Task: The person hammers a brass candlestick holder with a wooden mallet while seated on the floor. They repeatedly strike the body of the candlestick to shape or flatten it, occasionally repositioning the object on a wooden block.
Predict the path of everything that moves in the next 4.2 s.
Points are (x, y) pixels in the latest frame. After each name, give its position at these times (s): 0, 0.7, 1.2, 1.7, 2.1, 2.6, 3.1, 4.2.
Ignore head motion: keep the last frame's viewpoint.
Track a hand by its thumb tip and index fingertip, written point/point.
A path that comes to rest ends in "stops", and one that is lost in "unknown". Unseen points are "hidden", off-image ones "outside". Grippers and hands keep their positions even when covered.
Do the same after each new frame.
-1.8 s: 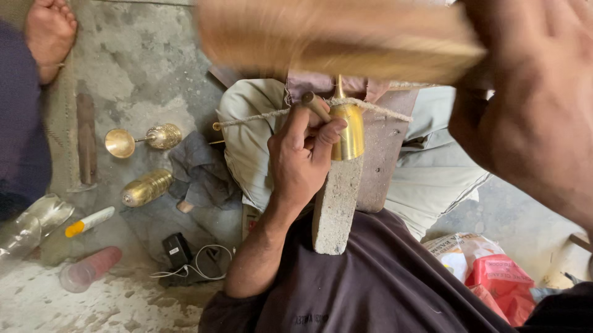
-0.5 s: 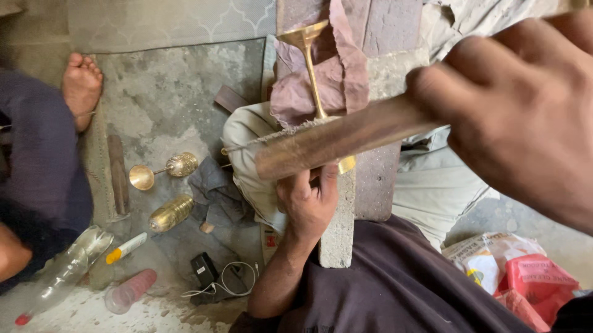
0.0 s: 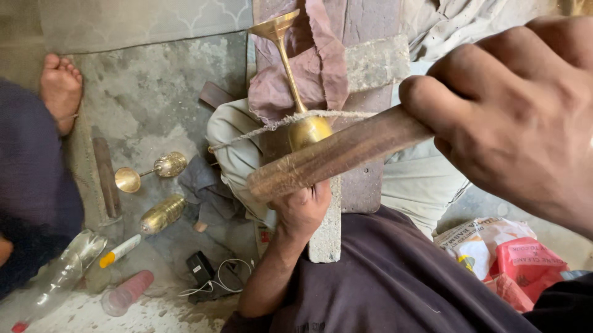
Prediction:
wooden mallet stick: (371, 141) (512, 108) (508, 31) (466, 34) (456, 48) (548, 105) (451, 159) (524, 110)
metal chisel punch: hidden (236, 140) (309, 115) (313, 124) (322, 127) (351, 133) (346, 154) (296, 135)
left hand: (320, 165)/(315, 161) (261, 137)/(251, 133) (321, 134)/(308, 102) (326, 141)/(314, 112) (331, 146)/(322, 113) (336, 150)/(345, 121) (339, 150)/(346, 141) (314, 147)/(302, 134)
right hand: (440, 115)/(422, 88) (462, 160)/(485, 142) (503, 141)/(509, 129) (489, 72)/(470, 45) (499, 80)/(491, 63) (508, 131)/(510, 124) (485, 172)/(497, 163) (468, 154)/(503, 129)

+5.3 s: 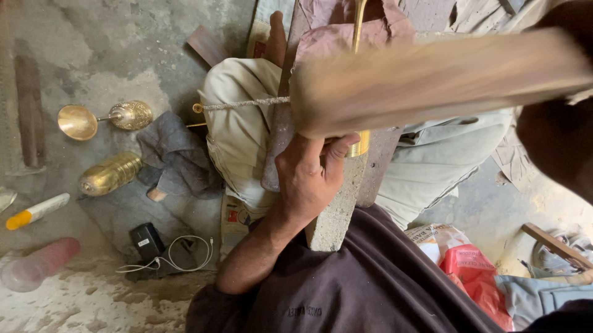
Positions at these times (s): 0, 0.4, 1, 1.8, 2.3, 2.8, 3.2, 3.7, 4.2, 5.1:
wooden mallet stick: (445, 81) (416, 118) (408, 139) (398, 71) (531, 70) (462, 159) (468, 201) (528, 199) (540, 160) (484, 107)
metal chisel punch: hidden hidden hidden hidden (372, 119) (431, 144) (426, 172) (424, 147) (400, 132) (324, 112)
left hand: (356, 141)/(344, 126) (347, 149)/(338, 142) (344, 147)/(330, 145) (350, 134)/(330, 124) (379, 139)/(379, 110) (398, 129)/(423, 132) (396, 144)/(417, 149) (380, 122)/(425, 128) (370, 133)/(405, 126) (351, 133)/(342, 120)
right hand: (508, 91)/(511, 63) (501, 114)/(498, 86) (513, 135)/(508, 113) (512, 97)/(523, 86) (518, 104)/(534, 103) (467, 182)/(479, 187) (450, 190)/(467, 191) (483, 185)/(510, 178) (498, 164)/(499, 161) (515, 123)/(537, 91)

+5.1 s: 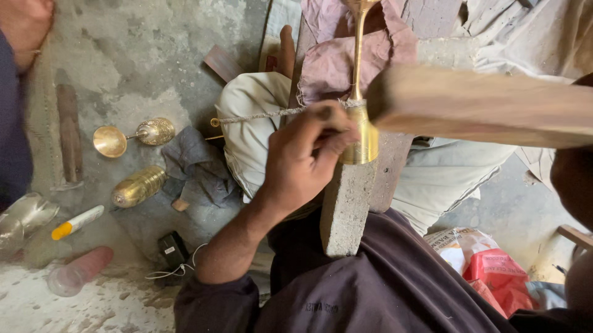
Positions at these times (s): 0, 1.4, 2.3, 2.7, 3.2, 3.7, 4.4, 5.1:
wooden mallet stick: (491, 106) (426, 155) (504, 133) (546, 160) (547, 155) (443, 116) (411, 130) (488, 106)
metal chisel punch: (328, 118) hidden (425, 128) (430, 146) (324, 131) hidden hidden (342, 149)
left hand: (355, 138)/(346, 126) (357, 158)/(353, 148) (394, 127)/(411, 116) (405, 137)/(423, 136) (354, 133)/(335, 111) (349, 147)/(337, 146) (352, 154)/(340, 146) (366, 151)/(350, 141)
right hand: (525, 121)/(545, 88) (521, 153)/(552, 105) (511, 155)/(524, 148) (482, 174)/(493, 169) (488, 171)/(507, 170) (505, 128)/(528, 95) (490, 117)/(489, 84) (571, 138)/(578, 93)

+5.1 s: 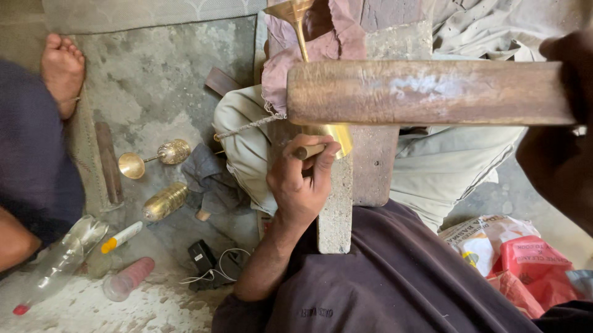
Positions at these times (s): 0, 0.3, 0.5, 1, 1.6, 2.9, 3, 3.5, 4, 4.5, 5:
wooden mallet stick: (435, 93) (381, 148) (432, 126) (457, 112) (445, 109) (476, 144) (474, 142) (476, 150) (491, 49) (488, 80) (574, 167)
metal chisel punch: (311, 151) (333, 142) (348, 136) (386, 121) (376, 128) (312, 137) (315, 134) (284, 144) (324, 131) (363, 132) (402, 134)
white rope: (264, 121) (264, 121) (264, 121) (264, 121) (264, 121) (318, 142) (321, 140) (269, 142) stops
left hand: (335, 149)/(318, 142) (327, 153)/(317, 151) (336, 154)/(329, 140) (357, 123)/(387, 111) (352, 129)/(375, 118) (319, 144)/(309, 131) (321, 142)/(310, 128) (301, 149)/(288, 133) (345, 140)/(323, 120) (365, 136)/(358, 117) (361, 133)/(385, 123)
right hand: (526, 114)/(517, 67) (515, 119)/(502, 71) (509, 104)/(500, 61) (491, 140)/(499, 128) (473, 130)/(487, 126) (441, 172)/(454, 163) (443, 169)/(455, 160) (445, 169)/(467, 156) (465, 137)/(502, 89) (539, 125)/(562, 102) (524, 163)/(533, 159)

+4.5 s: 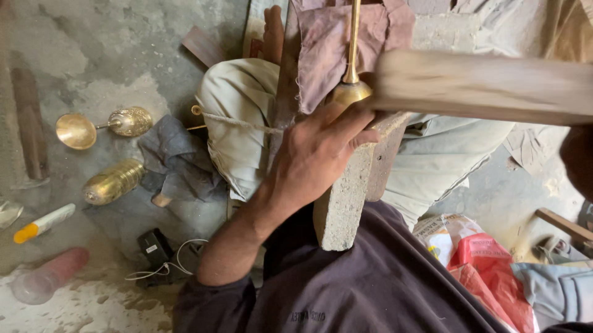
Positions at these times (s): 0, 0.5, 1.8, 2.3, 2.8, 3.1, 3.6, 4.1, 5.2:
wooden mallet stick: (491, 88) (561, 179) (455, 94) (421, 71) (490, 107) (529, 103) (570, 112) (562, 105) (359, 75)
metal chisel punch: (381, 127) (419, 133) hidden hidden hidden (329, 93) (365, 97) (379, 111) (294, 100)
plain long-stemmed brass goblet: (351, 88) (351, 88) (351, 88) (351, 88) (351, 88) (351, 88) (351, 88) (351, 88) (350, 102)
left hand: (382, 132)/(379, 110) (372, 129)/(402, 120) (348, 140)/(341, 125) (340, 139)/(332, 135) (367, 139)/(380, 117) (352, 116)/(341, 104) (367, 124)/(366, 86) (352, 121)/(388, 96) (311, 129)/(293, 106)
right hand: (536, 137)/(558, 116) (515, 172)/(523, 169) (547, 81)/(571, 62) (544, 87)/(565, 70) (547, 127)/(568, 113) (546, 149)/(565, 138) (520, 124)/(539, 115) (512, 137)/(530, 131) (359, 137)/(381, 86)

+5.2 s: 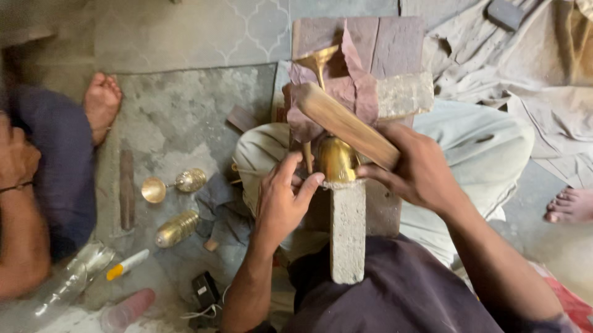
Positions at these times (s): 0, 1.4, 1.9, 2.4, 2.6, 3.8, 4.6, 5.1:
wooden mallet stick: (354, 131) (449, 137) (386, 146) (373, 194) (370, 190) (513, 162) (467, 114) (479, 157)
metal chisel punch: (307, 155) (374, 139) hidden hidden hidden (393, 155) (370, 139) (379, 152)
plain long-stemmed brass goblet: (335, 153) (349, 132) stops
left hand: (322, 176)/(306, 159) (358, 150)/(373, 135) (340, 162)/(331, 154) (350, 180)/(342, 165) (347, 172)/(336, 161) (368, 165)/(380, 153) (374, 165)/(364, 142) (377, 171)/(374, 150)
right hand: (360, 178)/(374, 137) (486, 167)/(488, 140) (474, 149)/(463, 108) (453, 174)/(454, 143) (460, 157)/(455, 123) (486, 189)/(507, 179) (483, 165)/(500, 126) (491, 184)/(504, 164)

